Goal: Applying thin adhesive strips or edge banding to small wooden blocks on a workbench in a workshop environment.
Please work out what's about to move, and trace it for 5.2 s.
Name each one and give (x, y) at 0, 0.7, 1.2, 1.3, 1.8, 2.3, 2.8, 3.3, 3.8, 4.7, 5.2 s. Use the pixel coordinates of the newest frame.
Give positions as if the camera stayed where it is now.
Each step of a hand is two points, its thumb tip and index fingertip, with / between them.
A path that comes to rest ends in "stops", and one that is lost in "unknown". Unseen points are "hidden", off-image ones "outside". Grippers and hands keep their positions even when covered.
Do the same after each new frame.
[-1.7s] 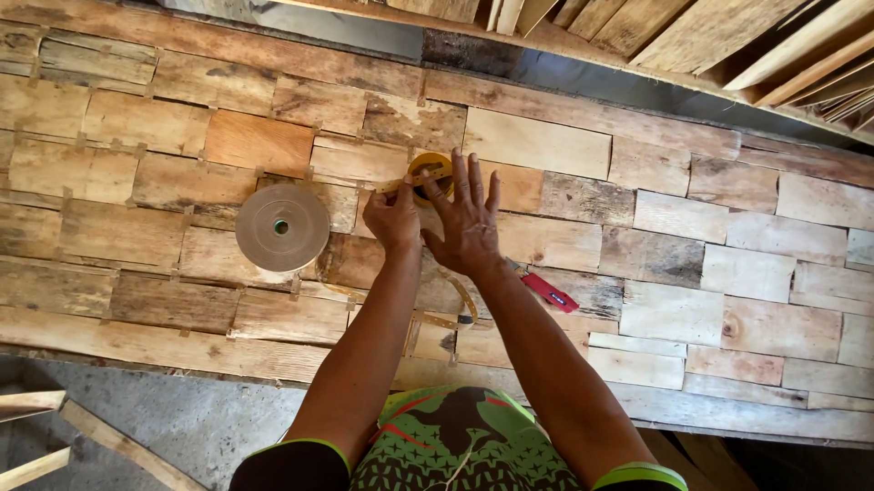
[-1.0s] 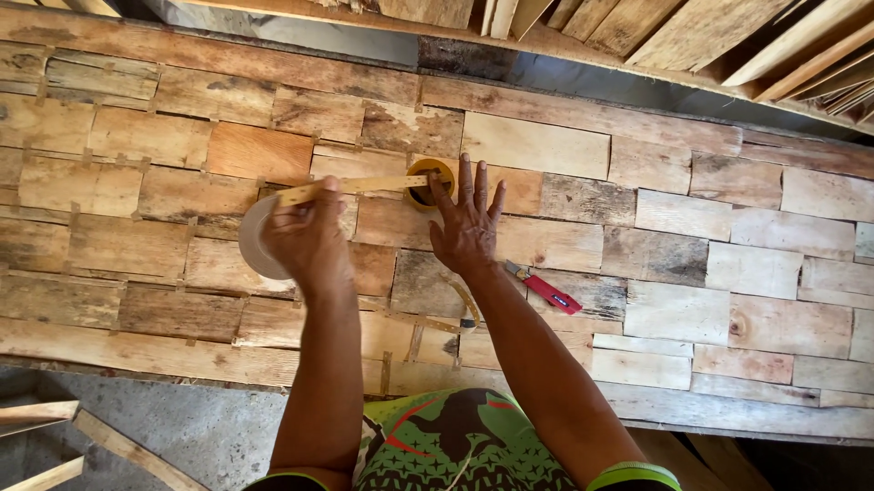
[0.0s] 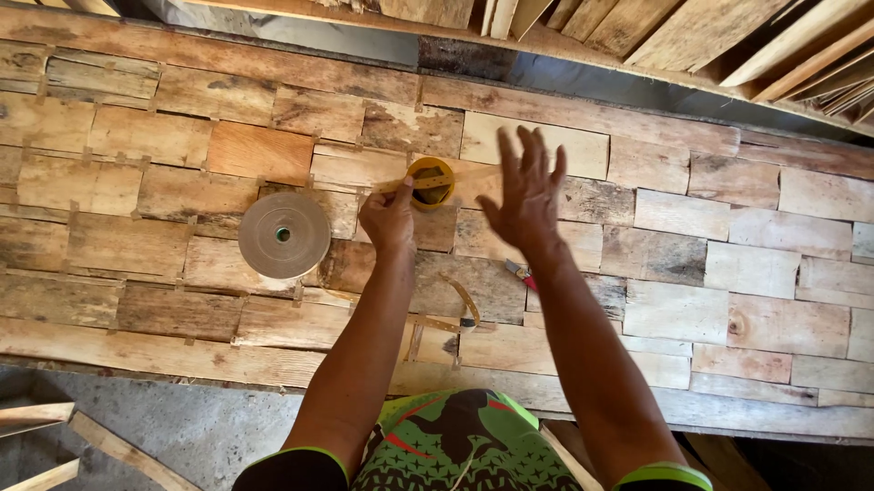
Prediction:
yellow plastic cup with sponge: (430, 181) (430, 181) (430, 181) (430, 181) (425, 187) (351, 161) (347, 164) stops
thin brown strip of tape: (414, 183) (405, 190) (306, 196) (195, 221) (211, 384) (216, 405) (265, 400) (373, 303) (453, 301) (489, 320) (592, 323)
left hand: (408, 178)/(403, 185) (399, 184)/(399, 189) (247, 196)/(241, 208) (142, 226)/(136, 244) (171, 380)/(155, 384) (246, 394)/(242, 409) (294, 390)/(283, 409) (405, 318)/(369, 325) (484, 315)/(443, 315) (481, 356)/(449, 278) (481, 380)/(451, 312)
right hand: (481, 198)/(505, 129) (435, 230)/(421, 176) (433, 230)/(431, 177) (429, 230)/(432, 177) (413, 208)/(435, 144) (346, 186)/(352, 124) (344, 193)/(350, 120) (405, 279)/(405, 238) (473, 299)/(477, 250) (550, 301)/(591, 305) (646, 274)/(737, 281)

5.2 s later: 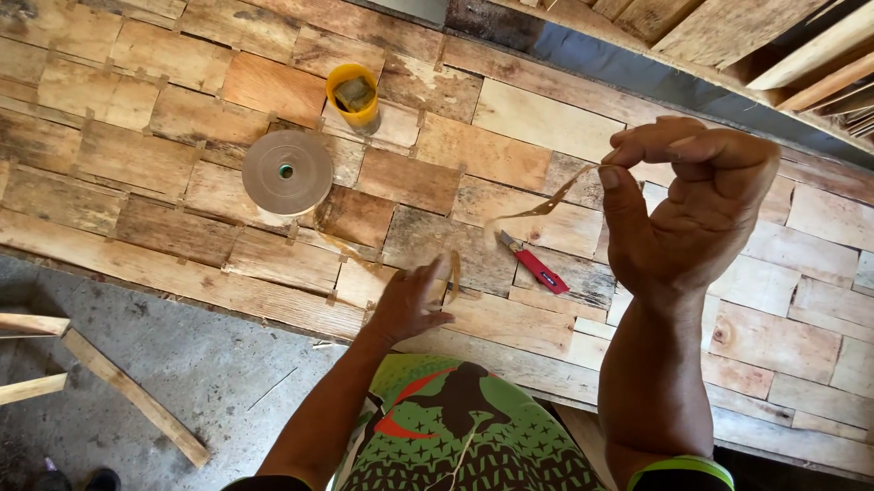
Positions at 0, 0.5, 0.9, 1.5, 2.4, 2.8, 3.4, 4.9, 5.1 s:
thin brown strip of tape: (546, 205) (516, 199) (485, 176) (473, 167) (469, 168) (469, 167) (469, 174) stops
left hand: (457, 320)/(439, 252) (287, 255)/(264, 240) (477, 183)/(484, 156) (476, 148)/(476, 157) (470, 140)/(471, 153) (469, 139)/(468, 151) stops
right hand: (605, 161)/(683, 157) (549, 179)/(587, 140) (506, 165)/(519, 119) (481, 127)/(490, 106) (486, 119)/(481, 107) (483, 122)/(480, 108) (464, 127)/(488, 102) (468, 130)/(489, 102) (472, 132)/(489, 99)

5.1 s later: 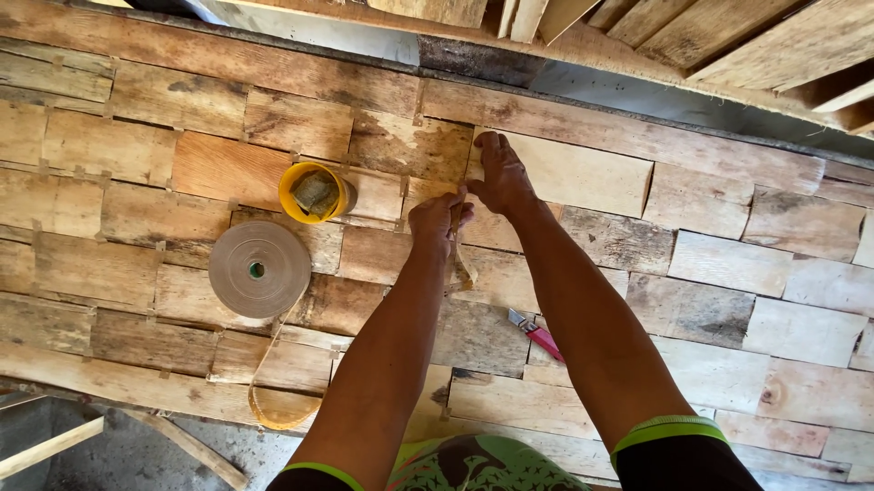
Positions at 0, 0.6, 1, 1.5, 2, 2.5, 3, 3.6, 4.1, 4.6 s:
red utility knife: (538, 336) (538, 336) (537, 333) (535, 241) (490, 194) (490, 195) (490, 200) (509, 187) (526, 161) (515, 155)
thin brown strip of tape: (459, 239) (455, 244) (457, 244) (457, 243) (456, 248) (456, 246) (455, 249) (453, 249) (429, 278) (433, 276)
left hand: (459, 192)/(457, 197) (457, 190)/(460, 194) (456, 188)/(460, 191) (453, 187)/(457, 189) (453, 185)/(458, 187) (452, 184)/(456, 187) (452, 186)/(457, 187) (450, 187)/(452, 189) (391, 240)/(395, 244) (397, 237)/(403, 243)
right hand: (464, 186)/(481, 143) (528, 300)/(541, 283) (540, 351)/(554, 332) (531, 258)/(541, 233) (497, 211)/(505, 189) (499, 211)/(502, 190) (505, 218)/(503, 194) (511, 203)/(516, 179) (506, 173)/(523, 165) (497, 173)/(513, 160)

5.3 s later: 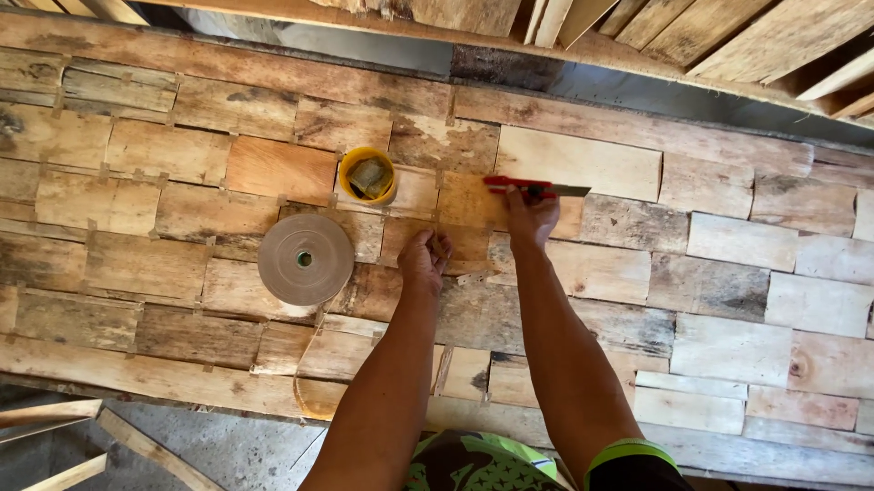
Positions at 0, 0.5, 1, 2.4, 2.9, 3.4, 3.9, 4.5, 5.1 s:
red utility knife: (533, 188) (518, 181) (512, 175) (524, 166) (517, 165) (516, 170) (517, 158) (606, 265) (685, 344)
thin brown strip of tape: (462, 271) (455, 267) (453, 263) (454, 263) (453, 260) (451, 257) (451, 255) (446, 240) (359, 281)
left hand: (428, 227)/(432, 230) (423, 221)/(428, 223) (421, 218)/(427, 221) (422, 218)/(426, 219) (421, 217)/(424, 217) (419, 213)/(424, 215) (418, 214)/(421, 216) (406, 210)/(409, 210) (308, 270)/(311, 272)
right hand: (512, 186)/(529, 184) (511, 179)/(528, 182) (507, 175)/(525, 175) (512, 164)/(531, 163) (506, 166)/(524, 163) (501, 169)/(518, 163) (501, 159)/(522, 154) (589, 263)/(599, 265) (642, 324)/(659, 320)

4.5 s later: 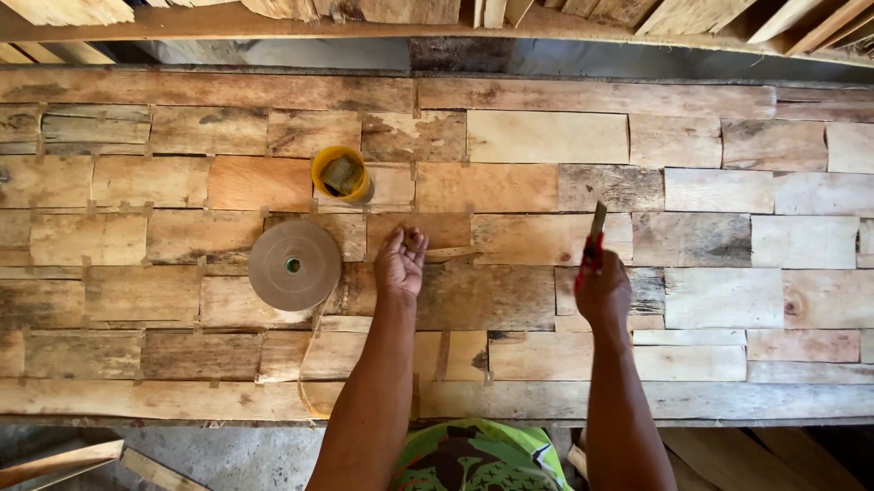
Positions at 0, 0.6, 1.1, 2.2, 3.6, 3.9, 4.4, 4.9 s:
red utility knife: (591, 248) (648, 292) (640, 288) stops
thin brown strip of tape: (442, 254) (355, 294) (560, 322) (571, 319) (546, 372) (640, 340) (722, 267) (749, 305)
left hand: (400, 229)/(402, 229) (304, 289)/(307, 291) (533, 308)/(536, 306) (565, 321)/(565, 314) (457, 345)/(453, 338) (419, 407)/(420, 403) (327, 417)/(318, 404) (289, 390)/(266, 386)
right hand: (585, 257)/(595, 258) (649, 312)/(665, 306) (618, 302)/(614, 300) (578, 323)/(584, 320) (606, 348)/(612, 355) (709, 308)/(720, 319) (873, 292)/(849, 286) outside/(857, 302)

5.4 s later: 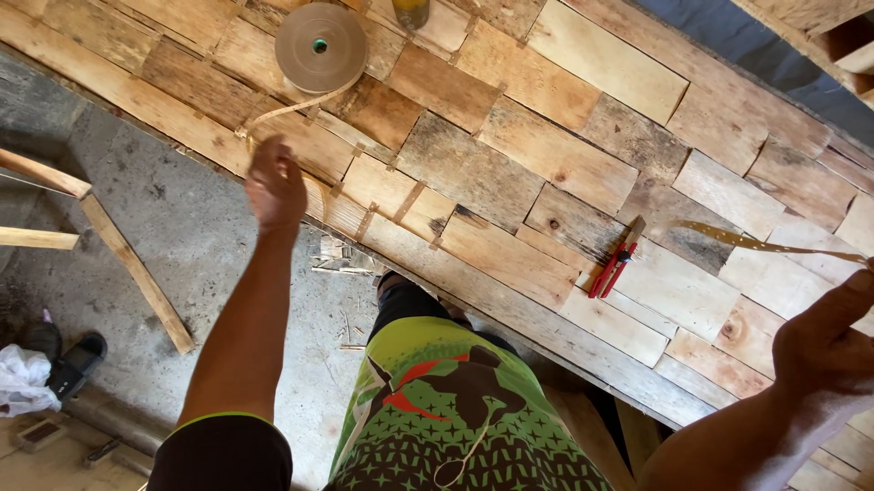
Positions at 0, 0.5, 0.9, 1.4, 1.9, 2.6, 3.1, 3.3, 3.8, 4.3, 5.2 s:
thin brown strip of tape: (758, 244) (719, 250) (713, 249) (726, 233) (679, 207) (600, 168) (595, 168) (597, 165) (619, 114) stops
left hand: (284, 150)/(282, 135) (394, 214)/(386, 184) (401, 221)/(381, 195) (393, 220)/(366, 210) (646, 240)/(649, 198) (629, 117)/(625, 132) (614, 115)/(612, 134) (615, 112)/(613, 128) (616, 106)/(612, 124) (610, 114)/(609, 129) (620, 124)/(607, 135)
right hand: (868, 290)/(859, 268) (836, 297)/(828, 284) (822, 283)/(818, 281) (791, 231)/(806, 243) (700, 217)/(707, 209) (649, 104)/(649, 101) (634, 98)/(631, 98) (633, 98)/(630, 99) (636, 106)/(625, 102) (630, 100)/(624, 102) (619, 102)/(640, 86)

